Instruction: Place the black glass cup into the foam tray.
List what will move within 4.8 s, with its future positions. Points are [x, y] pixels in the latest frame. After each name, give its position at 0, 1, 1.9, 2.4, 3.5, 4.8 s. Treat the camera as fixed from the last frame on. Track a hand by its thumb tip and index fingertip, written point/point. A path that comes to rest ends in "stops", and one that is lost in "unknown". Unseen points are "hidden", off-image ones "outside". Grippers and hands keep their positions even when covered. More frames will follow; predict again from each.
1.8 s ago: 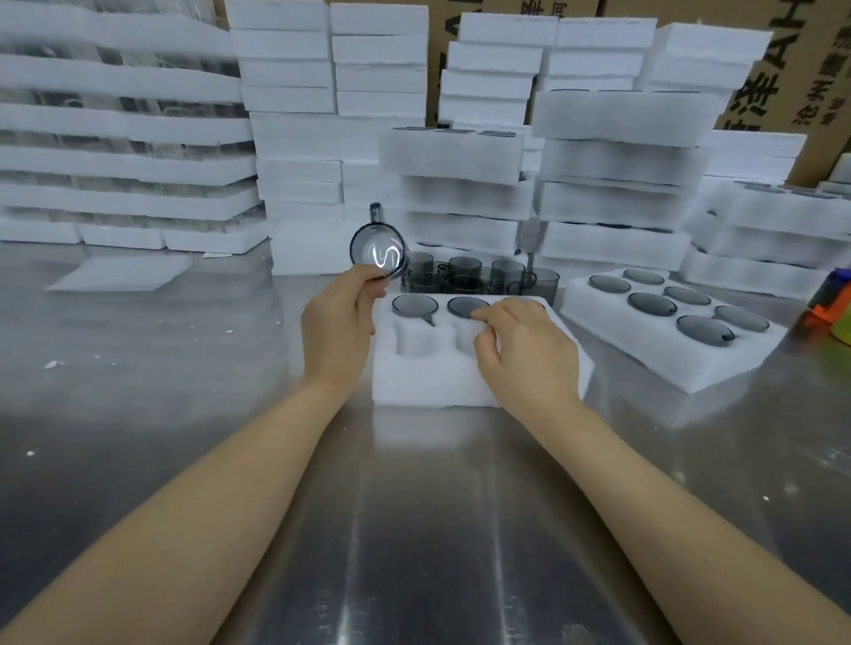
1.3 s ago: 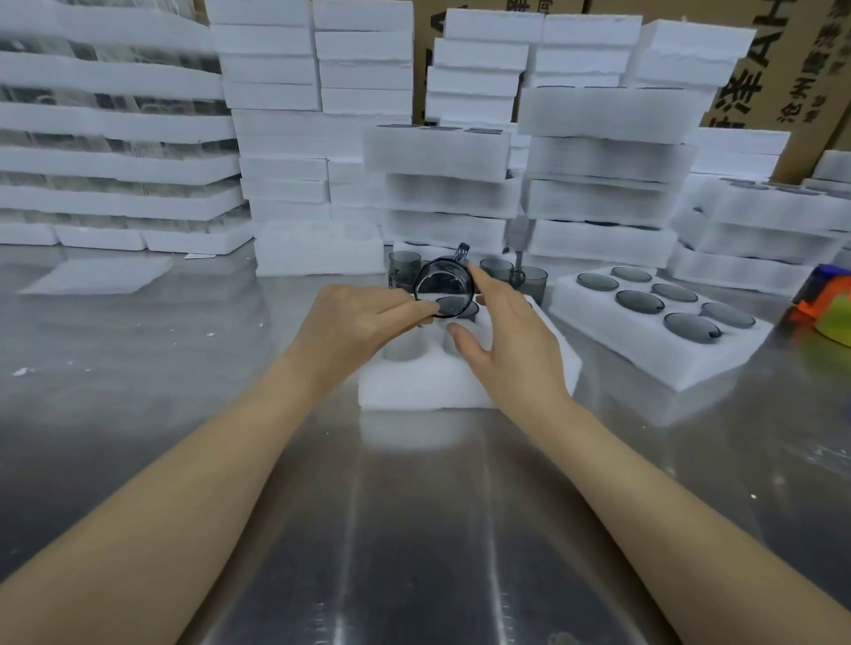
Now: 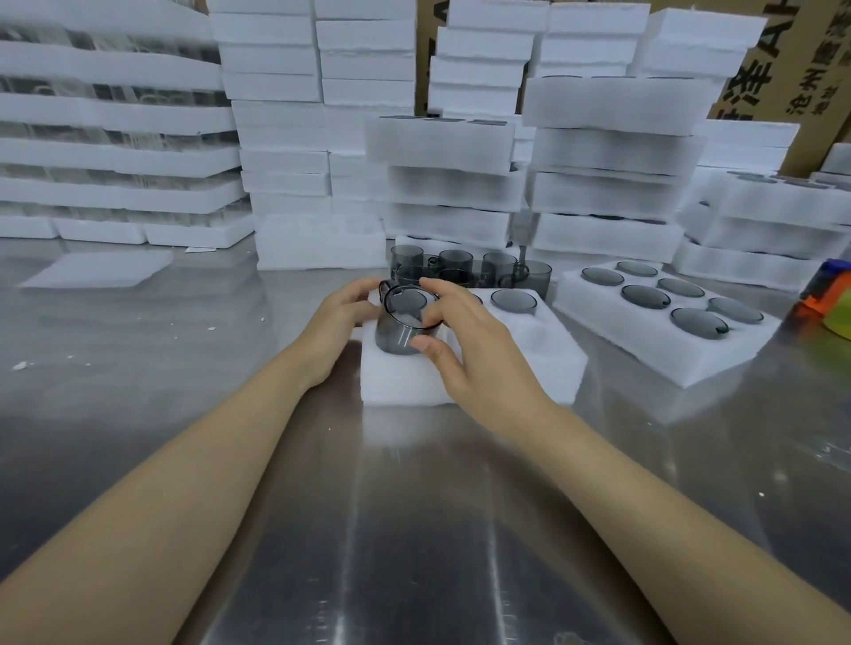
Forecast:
black glass cup: [404, 321] [397, 326] [396, 329] [392, 333] [394, 336] [377, 335]
left hand: [379, 315]/[401, 287] [380, 293]/[399, 284] [389, 296]/[412, 295] [390, 304]/[403, 280] [382, 321]/[386, 276] [388, 316]/[386, 273]
right hand: [419, 332]/[423, 327] [408, 333]/[404, 317] [379, 373]/[400, 332] [373, 380]/[397, 328] [372, 380]/[383, 337] [533, 292]/[525, 269]

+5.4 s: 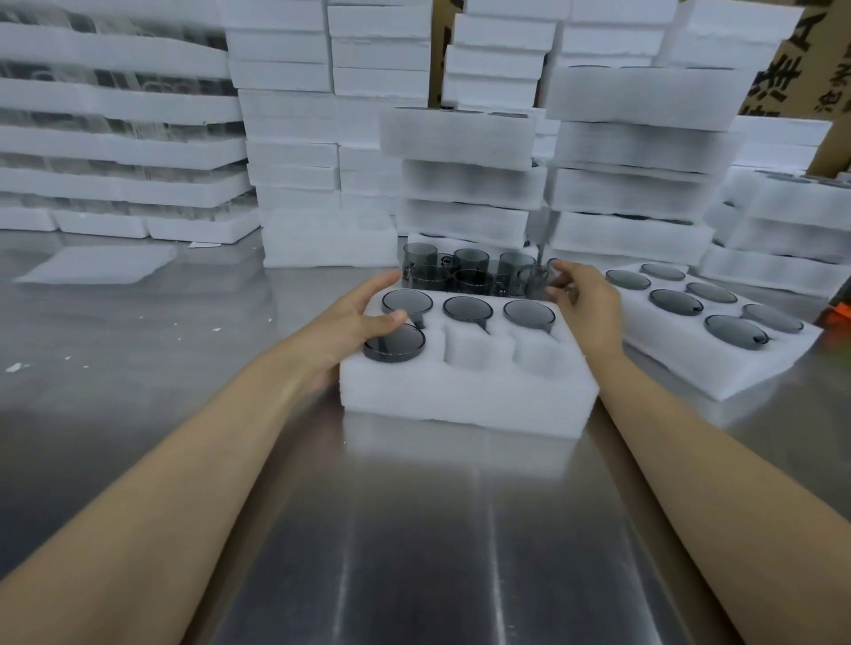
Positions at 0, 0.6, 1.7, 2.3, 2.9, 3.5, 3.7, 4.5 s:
black glass cup: [544, 278] [596, 252] [471, 297] [475, 292] [470, 332] [467, 340] [460, 349] [472, 349]
left hand: [403, 318]/[404, 276] [390, 339]/[389, 279] [395, 321]/[399, 285] [399, 323]/[398, 286] [393, 317]/[402, 287] [393, 317]/[401, 288] [393, 317]/[401, 288] [401, 342]/[404, 285]
right hand: [556, 290]/[553, 263] [602, 248]/[597, 262] [461, 315]/[475, 313] [458, 326]/[472, 304] [447, 347]/[486, 362] [459, 348]/[448, 301] [445, 363]/[443, 313] [599, 318]/[579, 314]

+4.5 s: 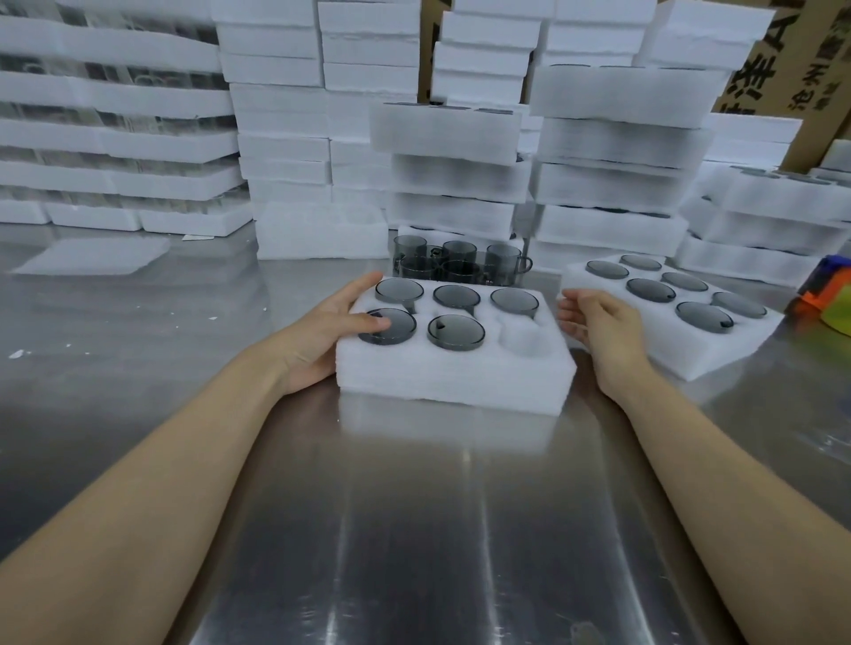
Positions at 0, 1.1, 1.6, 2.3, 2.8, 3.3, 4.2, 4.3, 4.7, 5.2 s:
black glass cup: [501, 262] [511, 249] [550, 252] [545, 254] [527, 262] [558, 259] [530, 330] [532, 332] [534, 337] [538, 324]
white foam tray with cups: [455, 346] [455, 346] [455, 346] [455, 346] [455, 346] [455, 346] [455, 346] [455, 346] [459, 347] [466, 285]
left hand: [391, 327]/[394, 274] [373, 319]/[403, 278] [373, 316]/[397, 279] [371, 315]/[387, 278] [370, 315]/[389, 280] [371, 317]/[390, 281] [371, 316]/[391, 282] [371, 315]/[392, 282] [389, 314]/[388, 312] [386, 283]/[360, 219]
right hand: [579, 305]/[560, 302] [531, 267]/[522, 243] [576, 282]/[558, 270] [538, 277]/[535, 280] [534, 291]/[523, 289] [587, 239]/[578, 264] [510, 329]/[538, 340] [512, 340]/[553, 352] [545, 289]/[553, 317] [543, 285]/[561, 229]

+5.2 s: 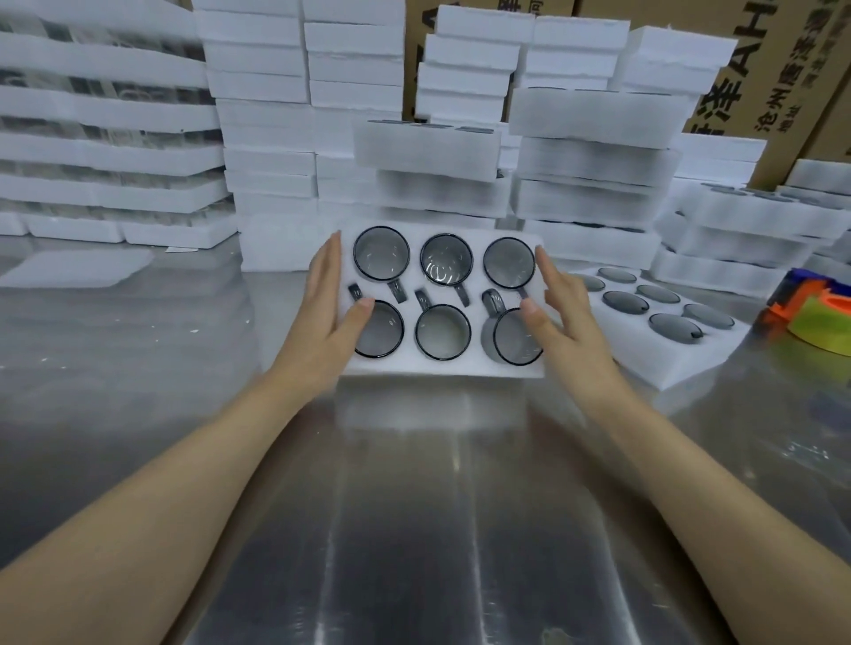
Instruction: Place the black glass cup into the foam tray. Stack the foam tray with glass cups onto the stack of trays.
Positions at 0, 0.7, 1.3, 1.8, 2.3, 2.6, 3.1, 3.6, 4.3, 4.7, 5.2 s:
black glass cup: [376, 328] [376, 333] [379, 336] [386, 344] [387, 330] [388, 329] [385, 319] [382, 301] [569, 245] [588, 234] [593, 242]
black glass cup: [443, 332] [445, 333] [448, 338] [453, 345] [453, 332] [453, 331] [449, 323] [451, 294] [620, 252] [639, 251] [640, 255]
black glass cup: [515, 336] [516, 334] [513, 339] [520, 346] [517, 333] [517, 332] [515, 326] [525, 288] [682, 261] [700, 271] [700, 282]
white foam tray with cups: [444, 299] [444, 300] [446, 303] [452, 308] [450, 300] [451, 298] [447, 296] [455, 263] [628, 273] [639, 274] [655, 284]
left hand: [367, 297]/[342, 234] [364, 291]/[383, 283] [379, 303]/[372, 289] [384, 353]/[391, 288] [383, 343]/[389, 296] [387, 337]/[389, 290] [383, 321]/[390, 291] [377, 301]/[388, 283] [370, 292]/[392, 295] [378, 296]/[394, 297] [356, 308]/[367, 311]
right hand: [519, 298]/[535, 244] [516, 309]/[541, 263] [488, 325]/[514, 272] [504, 312]/[507, 295] [488, 349]/[492, 301] [486, 344]/[503, 286] [488, 378]/[551, 264] [504, 336]/[542, 250] [643, 277]/[717, 259] [662, 278]/[705, 281] [604, 302]/[606, 266]

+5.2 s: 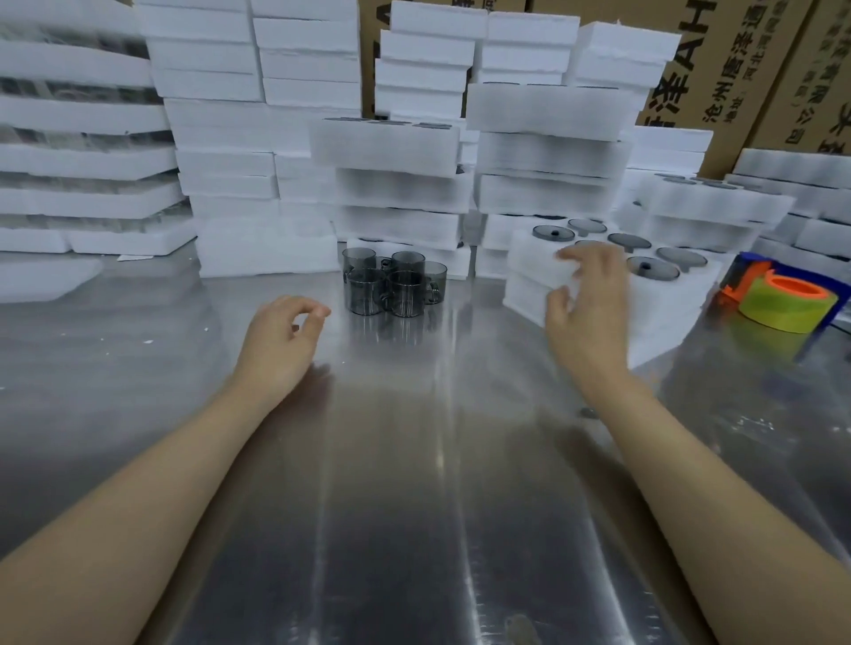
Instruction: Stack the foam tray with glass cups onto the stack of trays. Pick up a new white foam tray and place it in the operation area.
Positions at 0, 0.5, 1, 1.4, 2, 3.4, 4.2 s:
white foam tray: [267, 247] [267, 247] [267, 247] [256, 222] [339, 247] [385, 383] [432, 356]
black glass cup: [433, 282] [433, 282] [433, 282] [433, 282] [433, 282] [433, 282] [484, 215]
left hand: [318, 309]/[329, 312] [297, 301]/[269, 293] [295, 271]/[276, 228] [267, 284]/[266, 270] [362, 306]/[352, 283] [303, 339]/[337, 299] [344, 336]/[347, 289]
right hand: [562, 292]/[563, 257] [433, 354]/[419, 360] [426, 353]/[415, 360] [428, 354]/[415, 361] [478, 301]/[458, 288] [434, 309]/[431, 266] [491, 240]/[494, 231]

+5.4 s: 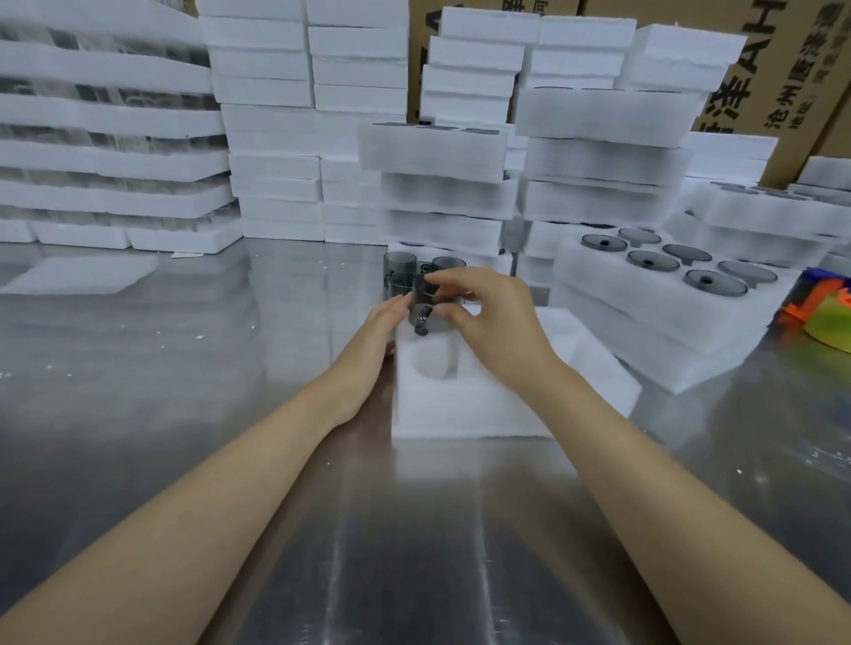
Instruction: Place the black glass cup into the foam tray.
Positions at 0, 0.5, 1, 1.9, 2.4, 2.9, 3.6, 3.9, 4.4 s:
black glass cup: [433, 301] [432, 308] [427, 317] [432, 318] stops
black glass cup: [410, 287] [410, 287] [410, 287] [410, 287] [367, 271] [446, 293] [458, 285] [523, 252] [521, 278]
left hand: [411, 300]/[427, 296] [418, 312]/[421, 281] [409, 321]/[422, 292] [397, 296]/[398, 286] [352, 309]/[368, 292] [418, 310]/[440, 282] [401, 301]/[420, 271] [385, 290]/[416, 300] [381, 300]/[414, 293]
right hand: [445, 305]/[425, 275] [443, 308]/[415, 298] [433, 318]/[428, 298] [424, 325]/[407, 314] [474, 306]/[451, 292] [479, 309]/[458, 265] [440, 315]/[462, 257] [557, 235]/[512, 264] [520, 259]/[520, 278]

